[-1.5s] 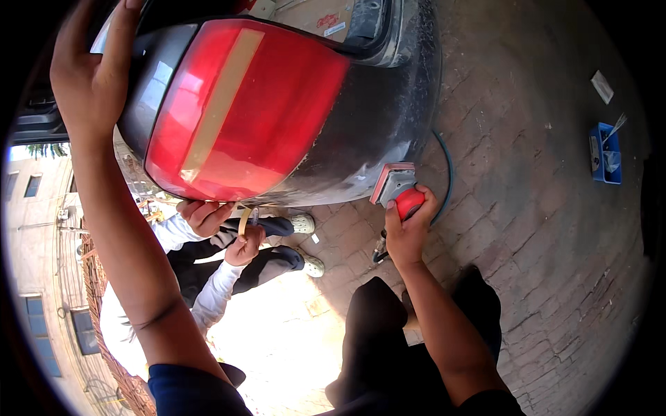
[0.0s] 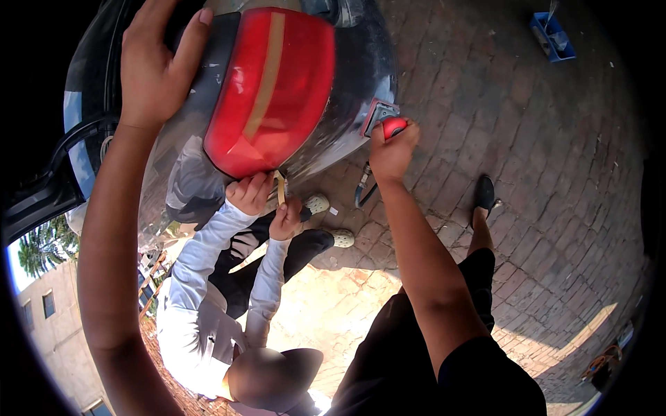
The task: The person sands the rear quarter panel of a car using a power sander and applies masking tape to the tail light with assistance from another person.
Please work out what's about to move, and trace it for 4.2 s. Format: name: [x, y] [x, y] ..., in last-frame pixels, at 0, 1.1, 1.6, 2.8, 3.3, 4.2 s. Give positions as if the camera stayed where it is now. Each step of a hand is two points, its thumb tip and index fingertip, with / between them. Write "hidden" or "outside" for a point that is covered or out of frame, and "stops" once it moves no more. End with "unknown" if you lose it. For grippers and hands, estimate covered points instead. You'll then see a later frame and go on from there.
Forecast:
red and grey pneumatic sander: [385, 122] [383, 123] [399, 122] [389, 119] [391, 115] [381, 135]
right hand: [376, 123]/[400, 119] [376, 124]/[401, 120] [391, 123]/[413, 123] [382, 122]/[407, 114] [383, 116]/[410, 107] [372, 136]/[398, 132]

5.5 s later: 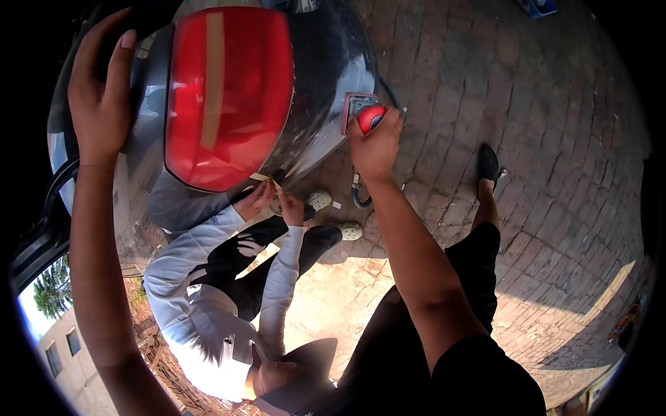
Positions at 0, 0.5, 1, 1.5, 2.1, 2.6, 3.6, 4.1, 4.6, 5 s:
red and grey pneumatic sander: [364, 114] [361, 127] [353, 125] [357, 99] [362, 112] [336, 144] [346, 112] [336, 134] [310, 143] [314, 143]
left hand: [128, 41]/[124, 13] [122, 42]/[120, 12] [127, 46]/[122, 15] [122, 48]/[119, 20] [115, 51]/[113, 32] [112, 56]/[111, 29] [107, 58]/[104, 32] [118, 52]/[117, 25] [110, 51]/[109, 37] [116, 46]/[112, 31]
right hand: [353, 120]/[382, 106] [353, 133]/[380, 120] [345, 128]/[371, 112] [344, 106]/[373, 92] [353, 116]/[379, 110] [328, 148]/[351, 142] [334, 117]/[363, 113] [324, 138]/[351, 136] [300, 146]/[327, 144] [303, 144]/[326, 145]

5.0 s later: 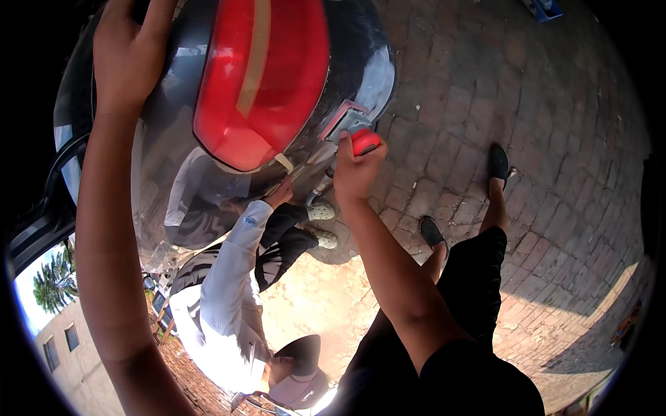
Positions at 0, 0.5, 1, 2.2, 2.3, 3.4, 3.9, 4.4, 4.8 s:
red and grey pneumatic sander: [354, 131] [339, 132] [357, 128] [374, 117] [379, 117] [348, 148] [357, 143] [354, 141] [348, 138]
right hand: [344, 132]/[365, 135] [337, 137]/[362, 137] [348, 127]/[367, 132] [360, 118]/[382, 122] [363, 117]/[384, 122] [339, 149]/[362, 151] [345, 144]/[369, 145] [341, 143]/[364, 142] [334, 142]/[361, 140]

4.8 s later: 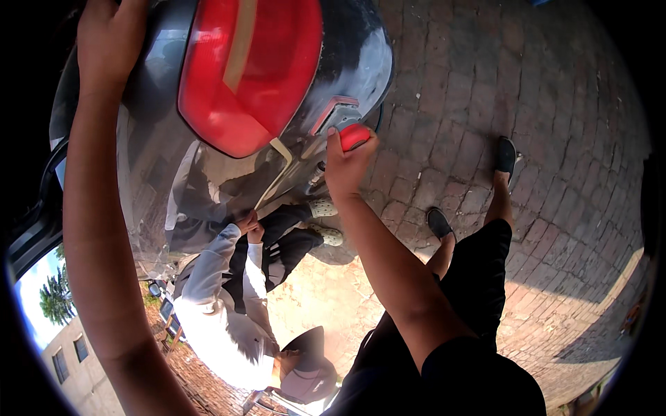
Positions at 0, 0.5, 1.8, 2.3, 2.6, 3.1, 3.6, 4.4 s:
red and grey pneumatic sander: [344, 125] [361, 106] [371, 69] [399, 75] [376, 89] [386, 65] [358, 123] [358, 117]
right hand: [331, 129]/[359, 126] [349, 107]/[376, 106] [367, 71]/[393, 67] [391, 73]/[420, 66] [368, 97]/[397, 82] [380, 68]/[405, 63] [345, 124]/[377, 123] [342, 124]/[374, 122]

